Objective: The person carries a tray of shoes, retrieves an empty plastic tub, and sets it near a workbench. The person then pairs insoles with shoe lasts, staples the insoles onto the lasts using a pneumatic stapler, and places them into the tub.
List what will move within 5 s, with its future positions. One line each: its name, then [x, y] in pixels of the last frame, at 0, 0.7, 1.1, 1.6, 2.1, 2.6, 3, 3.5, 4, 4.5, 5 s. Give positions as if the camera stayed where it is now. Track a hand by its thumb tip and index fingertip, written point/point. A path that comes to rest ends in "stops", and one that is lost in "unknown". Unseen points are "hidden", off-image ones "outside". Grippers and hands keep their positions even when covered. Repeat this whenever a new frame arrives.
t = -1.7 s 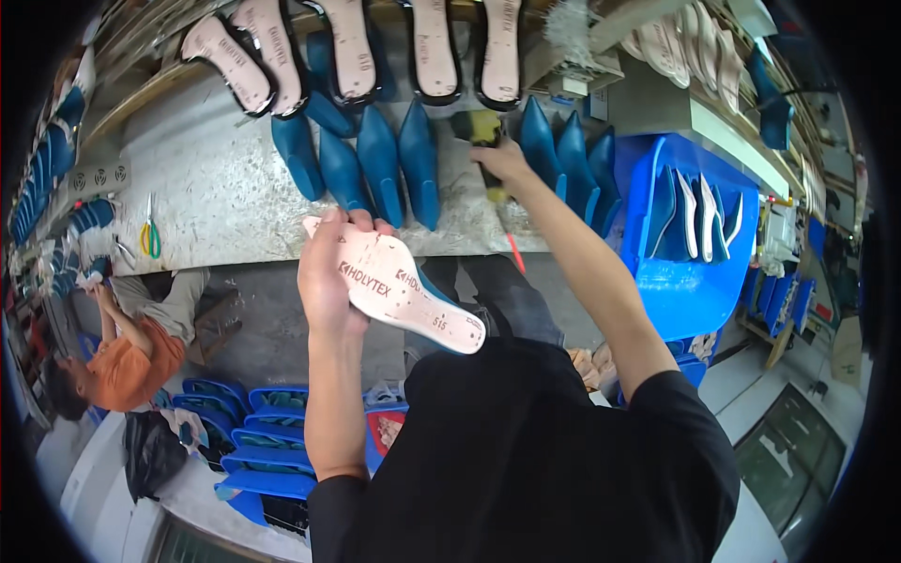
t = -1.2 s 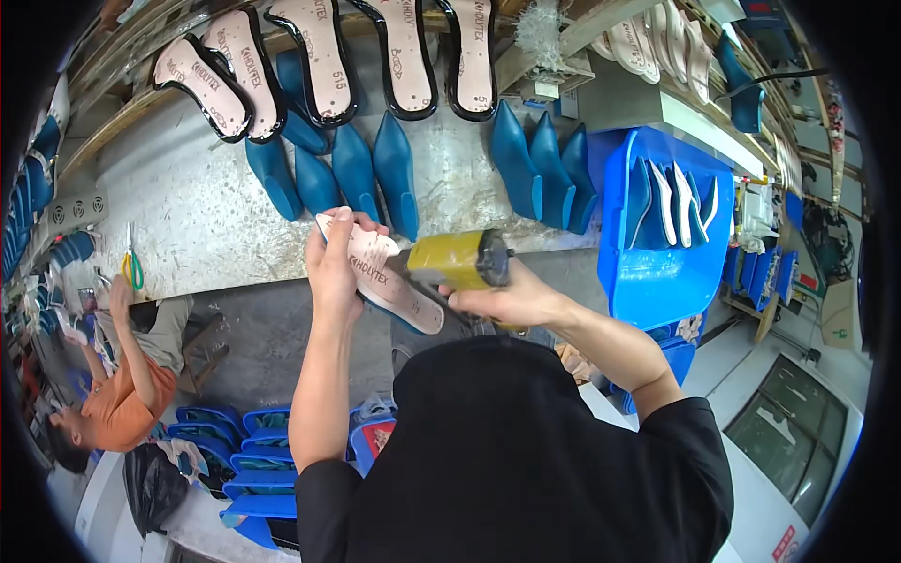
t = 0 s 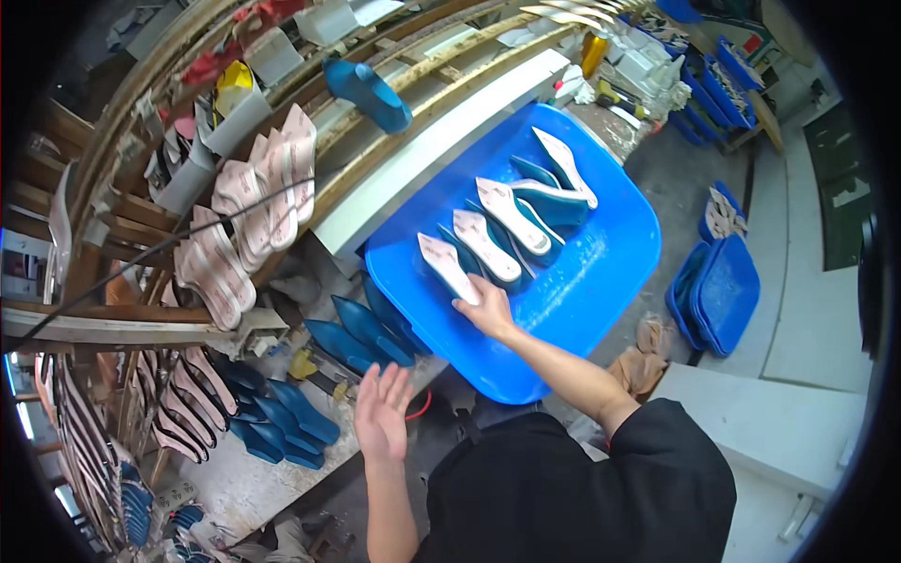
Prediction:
yellow pneumatic stapler: [321, 374] [321, 374] [321, 374] [321, 374] [321, 374] [321, 374] [309, 379] [303, 487] [312, 367] stops
teal shoe last: [441, 281] [445, 301] [448, 312] stops
pink insole: [448, 267] [466, 273] stops
teal shoe last: [367, 93] [371, 300] [261, 543] [272, 530] [293, 545] [288, 518] [286, 514] [290, 521] [316, 493] [420, 330] [408, 328]
pink insole: hidden [30, 279] [25, 293] [122, 462] [294, 512] [291, 514] [291, 513] [296, 499] [322, 496] [438, 302] [432, 296]
teal shoe last: [342, 346] [342, 346] [342, 346] [342, 346] [342, 346] [342, 346] [342, 346] [342, 346] [342, 346] [342, 346] [356, 407]
left hand: [361, 387]/[374, 366] [289, 433]/[293, 363] [217, 557]/[191, 527] [210, 520]/[215, 518] [217, 524]/[232, 519] [231, 508]/[237, 508] [238, 509]/[242, 509] [245, 492]/[254, 490] [261, 485]/[268, 485] [318, 362]/[323, 357] [356, 427]/[347, 410]
right hand: [457, 301]/[473, 270] [453, 276]/[413, 297] unknown

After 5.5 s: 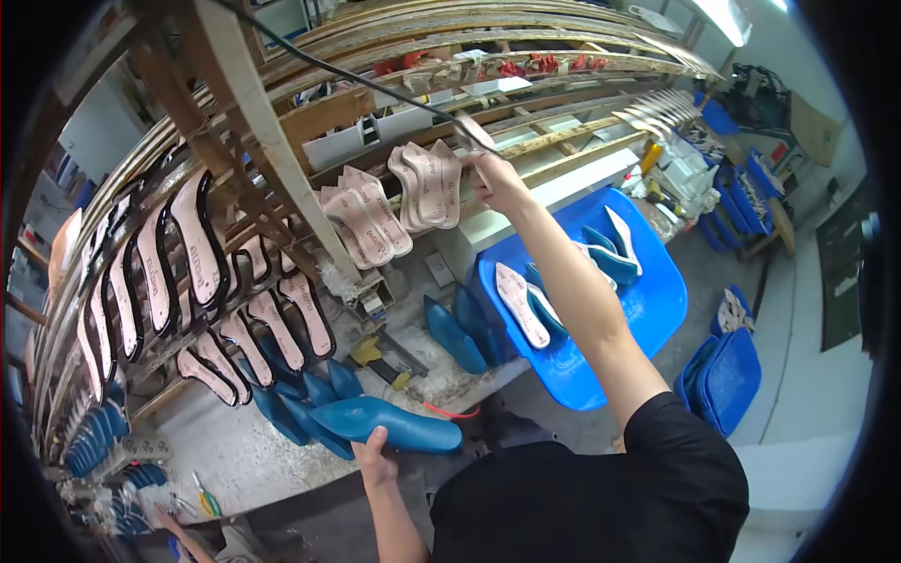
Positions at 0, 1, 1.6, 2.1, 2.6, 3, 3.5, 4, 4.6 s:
yellow pneumatic stapler: [383, 360] [383, 360] [383, 360] [383, 360] [377, 396] [378, 434] [404, 358] stops
teal shoe last: hidden hidden hidden hidden hidden hidden [393, 465] [507, 310] hidden
teal shoe last: [383, 424] [364, 482] [365, 490] [346, 484] [328, 485] [336, 478] [379, 450] [622, 310] [618, 315]
pink insole: [476, 138] [342, 458] [342, 467] [317, 463] [305, 468] [317, 459] [370, 429] [638, 307] [630, 313]
teal shoe last: [453, 335] [453, 335] [453, 335] [453, 335] [453, 335] [453, 335] [453, 335] [452, 329] [444, 393]
left hand: [381, 429]/[363, 399] [280, 436]/[301, 433] [282, 450]/[302, 446] [262, 446]/[273, 445] [260, 452]/[273, 451] [276, 436]/[290, 438] [317, 406]/[329, 407] [475, 321]/[449, 326] [407, 369]/[398, 351]
right hand: [462, 162]/[459, 165] [394, 493]/[386, 426] [398, 501]/[386, 431] [374, 394]/[382, 364] [360, 411]/[361, 414] [363, 447]/[360, 440] [405, 387]/[411, 357] [611, 320]/[628, 327] [470, 188]/[475, 162]

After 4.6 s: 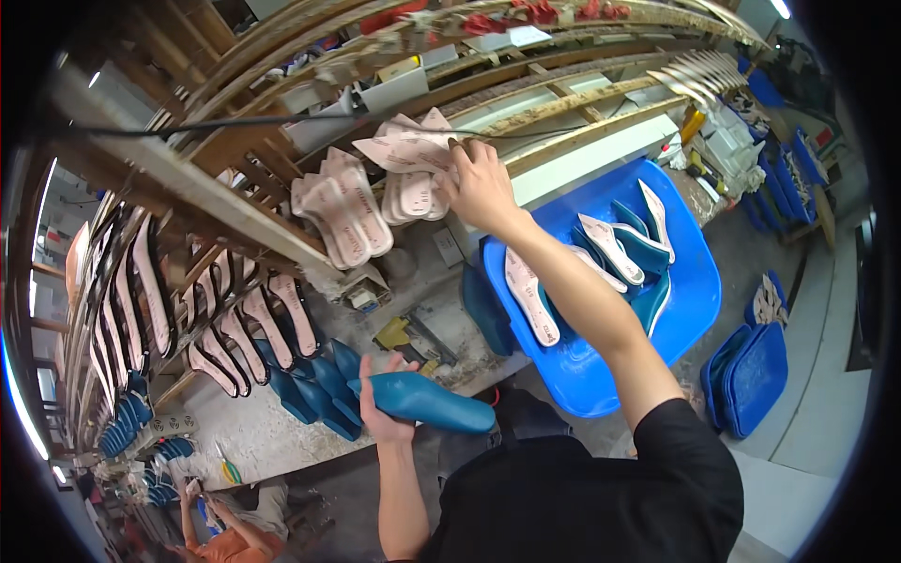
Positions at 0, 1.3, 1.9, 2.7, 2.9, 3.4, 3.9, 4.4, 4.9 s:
yellow pneumatic stapler: [411, 343] [411, 343] [404, 342] [400, 378] [422, 329] stops
teal shoe last: [429, 401] [372, 488] [347, 477] [345, 469] [360, 463] [559, 353] [595, 342] stops
pink insole: [411, 152] [371, 457] [340, 455] [335, 451] [353, 445] [575, 325] [590, 331] [602, 336] [612, 340]
teal shoe last: [486, 310] [486, 310] [486, 310] [486, 310] [486, 310] [486, 310] [464, 330] [378, 422] [354, 446]
pink insole: hidden hidden hidden hidden hidden hidden hidden [400, 164] [327, 406]
left hand: [383, 383]/[380, 359] [287, 452]/[307, 453] [271, 429]/[283, 433] [283, 426]/[298, 430] [295, 417]/[309, 421] [438, 311]/[452, 310] [467, 345]/[465, 333] [339, 413]/[337, 385] [294, 413]/[304, 408]
right hand: [451, 179]/[457, 147] [385, 494]/[384, 443] [394, 367]/[407, 336] [388, 396]/[390, 384] [422, 354]/[424, 323] [551, 373]/[575, 354] [579, 296]/[606, 281] [391, 185]/[428, 158] [384, 443]/[381, 381]

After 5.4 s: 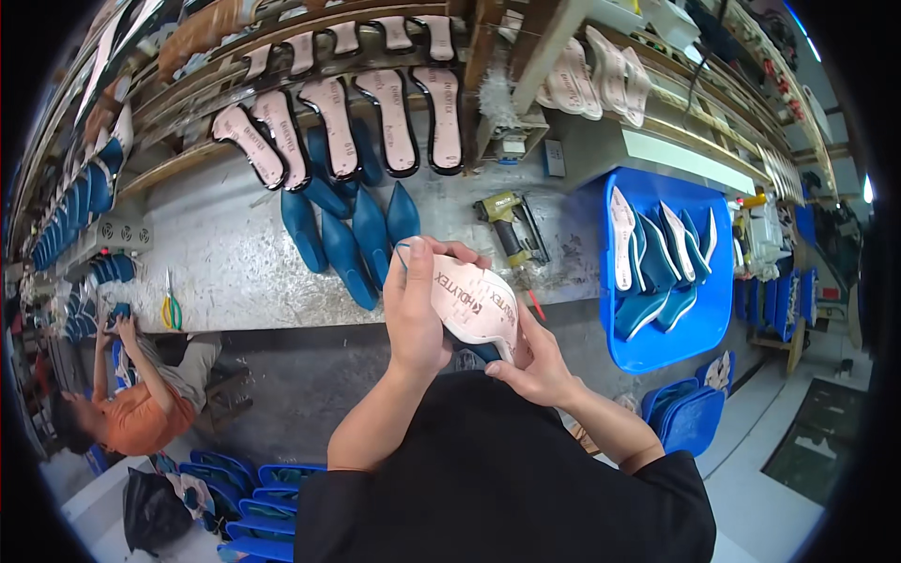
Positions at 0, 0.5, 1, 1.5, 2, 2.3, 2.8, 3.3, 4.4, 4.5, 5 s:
yellow pneumatic stapler: [510, 225] [510, 225] [513, 228] [489, 289] [519, 229] stops
teal shoe last: [472, 348] [451, 340] [420, 337] [418, 320] [465, 318] [646, 284] [700, 297] [685, 321] stops
pink insole: [474, 301] [448, 300] [411, 302] [416, 287] [471, 290] [656, 260] [704, 300] [697, 315] stops
teal shoe last: [403, 215] [403, 215] [403, 215] [403, 215] [403, 215] [403, 215] [403, 215] hidden [442, 357] [451, 365] [455, 371]
pink insole: hidden hidden hidden hidden hidden hidden [657, 85] [617, 177] [462, 320] [466, 328] [460, 329]
left hand: [408, 242]/[442, 249] [381, 232]/[405, 244] [362, 234]/[380, 245] [385, 220]/[400, 236] [436, 207]/[454, 220] [636, 122]/[636, 121] [640, 105]/[636, 75] [611, 211]/[614, 226] [385, 270]/[430, 269] [396, 276]/[438, 279] [391, 284]/[432, 288]
right hand: [485, 368]/[505, 293] [487, 326]/[502, 261] [503, 234]/[505, 227] [488, 296]/[479, 288] [531, 251]/[547, 225] [662, 299]/[671, 280] [701, 302]/[716, 315] [625, 248]/[634, 196] [486, 380]/[508, 307] [487, 384]/[511, 314] [472, 388]/[497, 317]

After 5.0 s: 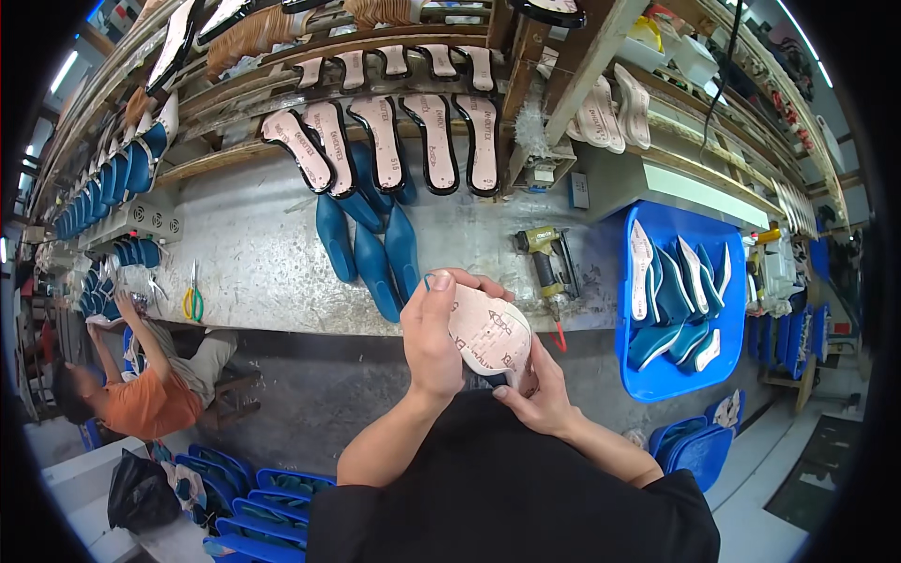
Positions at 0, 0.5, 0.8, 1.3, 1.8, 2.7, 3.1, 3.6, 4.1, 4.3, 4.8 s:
yellow pneumatic stapler: [546, 259] [546, 259] [544, 250] [500, 315] [562, 243] [552, 251] stops
teal shoe last: [479, 376] [432, 355] [417, 346] [436, 337] [455, 338] [695, 315] [686, 335] stops
pink insole: [490, 332] [449, 319] [446, 314] [442, 295] [466, 301] [706, 319] [700, 333] stops
teal shoe last: [401, 251] [401, 251] [401, 251] [401, 251] [401, 251] [401, 251] [401, 251] [401, 251] [401, 247] [427, 274] [468, 324]
pink insole: hidden hidden hidden hidden hidden [636, 97] [678, 133] [545, 293] [539, 277] [514, 270] [481, 278]
pink insole: hidden hidden hidden hidden hidden hidden hidden [472, 277] [449, 240] stops
left hand: [440, 274]/[473, 283] [386, 241]/[404, 249] [399, 230]/[412, 241] [418, 228]/[433, 244] [430, 229]/[444, 241] [638, 129]/[629, 104] [678, 170]/[669, 146] [497, 316]/[480, 284] [416, 265]/[396, 250] [424, 281]/[415, 270] [458, 304]/[465, 272]
right hand: [495, 390]/[523, 325] [540, 284]/[543, 265] [533, 260]/[554, 244] [504, 328]/[491, 312] [549, 261]/[575, 234] [699, 320]/[715, 338] [704, 250]/[705, 233] [546, 297]/[532, 302] [542, 320]/[555, 292] [528, 330]/[547, 291] [503, 344]/[509, 288]

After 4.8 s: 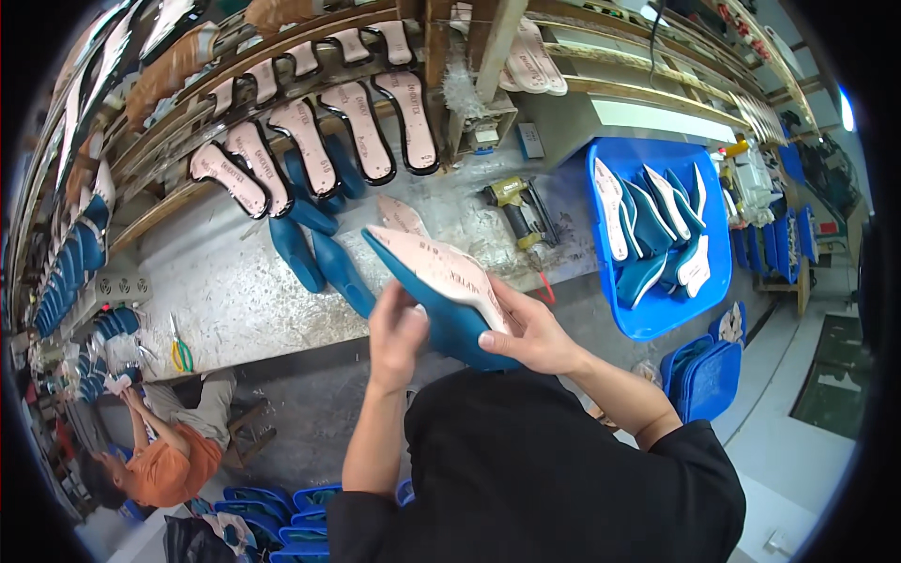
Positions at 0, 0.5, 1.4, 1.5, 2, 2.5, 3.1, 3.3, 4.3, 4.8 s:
yellow pneumatic stapler: [518, 210] [518, 210] [528, 215] [515, 238] [489, 271] [518, 203] stops
teal shoe last: [443, 318] [460, 370] [425, 334] [419, 328] [420, 323] [442, 313] [585, 266] [658, 273] [642, 273] [642, 273]
pink insole: [443, 272] [448, 331] [417, 305] [408, 298] [409, 292] [434, 293] [605, 236] [691, 266] [652, 283] [652, 283]
teal shoe last: [342, 274] [342, 274] [342, 274] [342, 274] [342, 274] [342, 274] [342, 274] [342, 274] [386, 281] [456, 313]
pink insole: [400, 217] [400, 217] [400, 217] [400, 217] [400, 217] [400, 217] [400, 217] [431, 228] [487, 259] [462, 265]
left hand: [423, 308]/[426, 268] [395, 284]/[424, 280] [344, 255]/[362, 257] [342, 252]/[361, 255] [357, 248]/[375, 256] [365, 241]/[380, 246] [520, 175]/[535, 189] [442, 209]/[415, 207] [373, 287]/[368, 275] [410, 227]/[432, 216]
right hand: [482, 337]/[477, 272] [478, 380]/[497, 298] [510, 214]/[519, 212] [507, 235]/[504, 236] [487, 282]/[477, 269] [493, 237]/[490, 220] [586, 305]/[607, 262] [644, 283]/[663, 283] [487, 286]/[486, 256] [495, 334]/[494, 266]

